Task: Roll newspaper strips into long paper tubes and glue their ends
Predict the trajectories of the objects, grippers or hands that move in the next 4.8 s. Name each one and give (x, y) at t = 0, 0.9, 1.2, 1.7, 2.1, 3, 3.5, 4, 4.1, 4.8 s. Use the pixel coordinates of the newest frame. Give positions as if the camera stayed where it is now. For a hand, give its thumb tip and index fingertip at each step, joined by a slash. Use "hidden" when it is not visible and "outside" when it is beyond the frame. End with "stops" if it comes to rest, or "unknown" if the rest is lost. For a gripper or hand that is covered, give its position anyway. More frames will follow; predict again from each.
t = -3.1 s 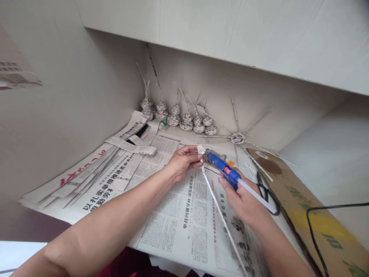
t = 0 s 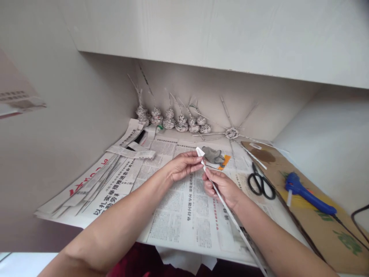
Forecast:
long rolled paper tube: (230, 211) (228, 207) (229, 207) (229, 207) (228, 207) (223, 208) (223, 203) (221, 204) (221, 204) (217, 196)
left hand: (201, 160)/(204, 155) (199, 157)/(200, 154) (199, 157)/(200, 153) (199, 157)/(201, 152) (199, 156)/(201, 152) (198, 153)/(201, 151) (195, 150)/(199, 149) (196, 150)/(199, 152) (199, 154)/(201, 155) (174, 139)/(178, 139)
right hand: (207, 169)/(205, 179) (208, 169)/(204, 180) (206, 170)/(204, 177) (207, 169)/(204, 179) (205, 171)/(207, 178) (203, 173)/(200, 178) (206, 170)/(202, 180) (205, 171)/(200, 179) (206, 170)/(201, 178) (207, 183)/(208, 193)

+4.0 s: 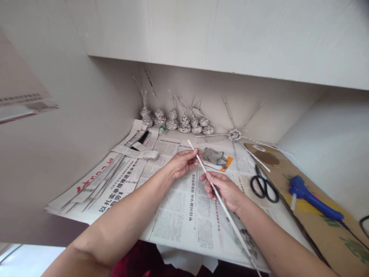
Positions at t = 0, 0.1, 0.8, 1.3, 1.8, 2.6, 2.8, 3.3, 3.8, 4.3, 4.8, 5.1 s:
long rolled paper tube: (223, 205) (223, 205) (218, 196) (230, 159) (233, 143) (246, 146) stops
long newspaper strip: (137, 153) (137, 153) (137, 153) (137, 153) (137, 153) (137, 153) (135, 153) (198, 164) (199, 159) (209, 158) (205, 162) (201, 167)
left hand: (198, 151)/(201, 153) (201, 155)/(203, 156) (176, 140)/(181, 140) (188, 142)/(187, 152) (189, 143)/(190, 152) (177, 146)/(167, 149) (166, 154)/(156, 150) (203, 157)/(204, 152) (203, 152)/(201, 147) (205, 158)/(203, 154) (210, 165)/(205, 166) (207, 162)/(205, 164)
right hand: (207, 172)/(202, 180) (208, 171)/(203, 179) (209, 184)/(210, 194) (238, 156)/(236, 158) (231, 137)/(224, 136) unknown

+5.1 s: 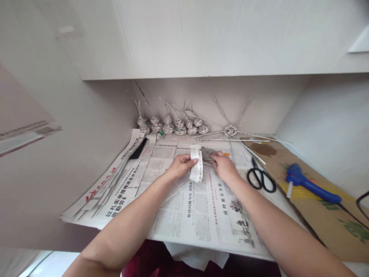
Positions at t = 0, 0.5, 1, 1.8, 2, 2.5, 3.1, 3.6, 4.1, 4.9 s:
long newspaper strip: (196, 165) (195, 164) (195, 163) (189, 176) (182, 196) (196, 208) (198, 201) (200, 204) (195, 209) (196, 198)
left hand: (200, 160)/(199, 163) (201, 162)/(201, 163) (201, 162)/(201, 164) (188, 153)/(188, 157) (163, 198)/(167, 209) (167, 261)/(165, 268) (174, 248)/(180, 245) (186, 253)/(195, 256) (186, 160)/(188, 155) (193, 154)/(193, 154)
right hand: (210, 159)/(208, 155) (212, 153)/(214, 160) (213, 155)/(212, 155) (208, 153)/(210, 160) (210, 152)/(213, 158) (208, 155)/(212, 159) (207, 155)/(211, 159) (209, 154)/(212, 157) (196, 165)/(199, 169) (205, 157)/(203, 158)

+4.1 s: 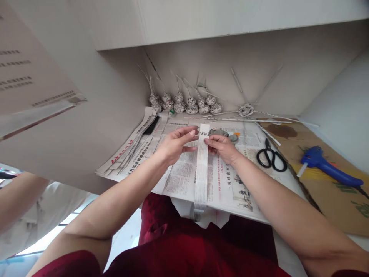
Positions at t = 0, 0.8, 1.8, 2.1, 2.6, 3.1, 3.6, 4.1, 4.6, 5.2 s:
left hand: (196, 132)/(198, 129) (203, 131)/(203, 131) (209, 133)/(210, 136) (210, 134)/(212, 136) (214, 135)/(214, 138) stops
right hand: (206, 139)/(208, 144) (215, 134)/(212, 135) (221, 132)/(221, 129) (219, 130)/(216, 127) (213, 133)/(210, 133) (215, 133)/(209, 133) (211, 136)/(208, 135) (212, 135)/(209, 135) (214, 133)/(212, 134) (215, 131)/(214, 136)

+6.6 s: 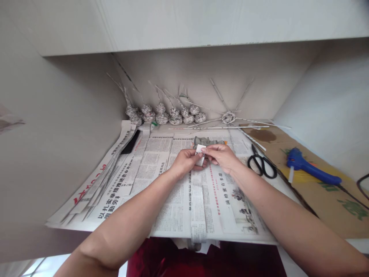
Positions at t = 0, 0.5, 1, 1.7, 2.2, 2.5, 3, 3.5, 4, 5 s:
right hand: (201, 149)/(203, 151) (201, 148)/(201, 150) (202, 148)/(202, 149) (201, 149)/(201, 151) (199, 149)/(204, 153) (206, 144)/(204, 144) (207, 145)/(208, 148) (210, 145)/(207, 133) (200, 153)/(197, 152) (200, 150)/(200, 150)

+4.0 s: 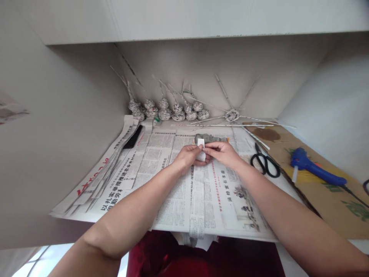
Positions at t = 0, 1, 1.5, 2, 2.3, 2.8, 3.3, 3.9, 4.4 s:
left hand: (206, 145)/(209, 152) (209, 152)/(207, 156) (208, 152)/(207, 157) (209, 154)/(208, 158) (209, 153)/(208, 159) (209, 153)/(207, 160) (209, 154)/(209, 160) (212, 153)/(209, 161) (213, 155)/(214, 160)

